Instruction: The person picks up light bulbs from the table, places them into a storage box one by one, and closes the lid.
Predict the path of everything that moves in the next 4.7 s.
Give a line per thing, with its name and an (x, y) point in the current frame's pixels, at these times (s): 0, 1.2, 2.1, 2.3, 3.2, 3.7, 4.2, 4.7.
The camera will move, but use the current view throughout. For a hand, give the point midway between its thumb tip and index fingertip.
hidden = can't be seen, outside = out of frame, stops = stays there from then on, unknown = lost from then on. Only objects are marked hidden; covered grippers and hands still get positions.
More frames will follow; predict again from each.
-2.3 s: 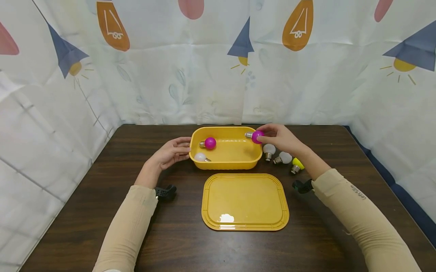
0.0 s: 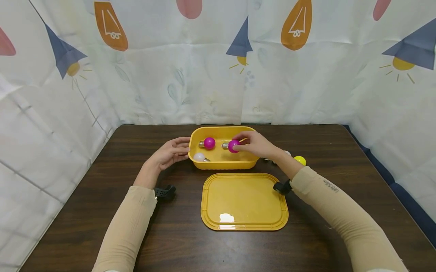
magenta light bulb: (232, 146) (221, 148) (218, 148) (217, 148) (215, 151) (214, 153) stops
right hand: (226, 145) (216, 146) (211, 147) (211, 147) (208, 150) stops

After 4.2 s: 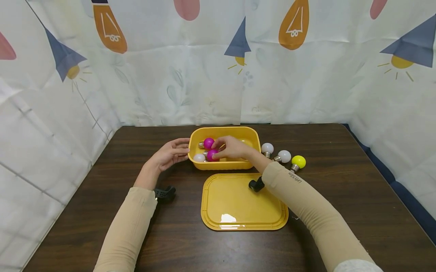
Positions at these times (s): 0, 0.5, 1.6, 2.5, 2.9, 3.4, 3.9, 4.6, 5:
right hand: (205, 154) (208, 153) (215, 151) (225, 145) (230, 144) (239, 140) (249, 138) (267, 138) (279, 140)

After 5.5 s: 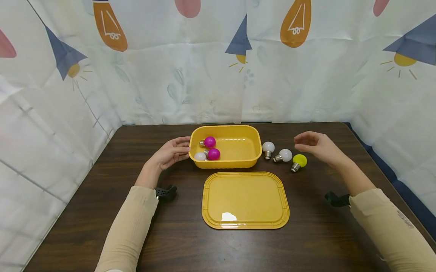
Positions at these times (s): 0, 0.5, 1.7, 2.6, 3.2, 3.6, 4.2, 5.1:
yellow light bulb: (299, 162) (299, 162) (298, 161) (298, 161) (299, 158) (299, 156) (299, 151) (290, 144)
right hand: (291, 143) (295, 150) (294, 160) (294, 160) (296, 157) (296, 155) (296, 150) (289, 143)

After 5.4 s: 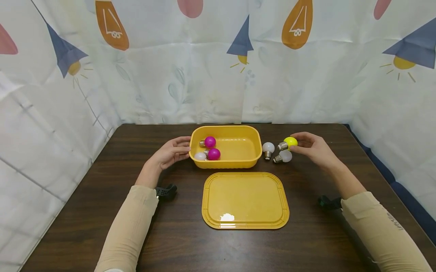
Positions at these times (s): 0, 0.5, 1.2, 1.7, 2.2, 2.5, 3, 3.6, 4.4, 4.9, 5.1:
yellow light bulb: (289, 143) (284, 141) (275, 137) (269, 135) (264, 133) (259, 132) (254, 132) (249, 131) (239, 130) (234, 132) (232, 134)
right hand: (285, 143) (280, 140) (272, 136) (265, 134) (260, 132) (255, 131) (250, 131) (244, 129) (233, 129) (228, 131) (227, 132)

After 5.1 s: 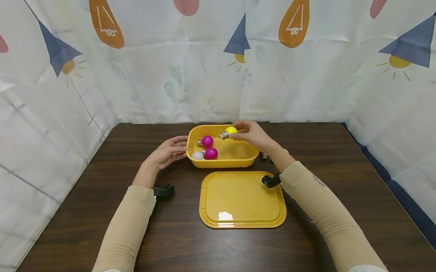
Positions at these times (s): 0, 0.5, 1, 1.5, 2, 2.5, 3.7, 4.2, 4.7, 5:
yellow light bulb: (230, 133) (225, 135) (223, 137) (222, 137) (221, 140) (220, 142) stops
right hand: (224, 132) (219, 134) (217, 135) (216, 136) (215, 139) (213, 142) (212, 142) (213, 141) (218, 140) (222, 140)

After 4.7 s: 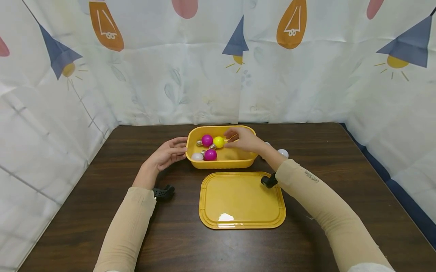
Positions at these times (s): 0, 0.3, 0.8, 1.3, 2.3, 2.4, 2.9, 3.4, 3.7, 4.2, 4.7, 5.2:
right hand: (217, 141) (221, 141) (228, 139) (235, 138) (252, 139) (253, 139) (264, 142) (275, 144) (278, 147) (278, 153) stops

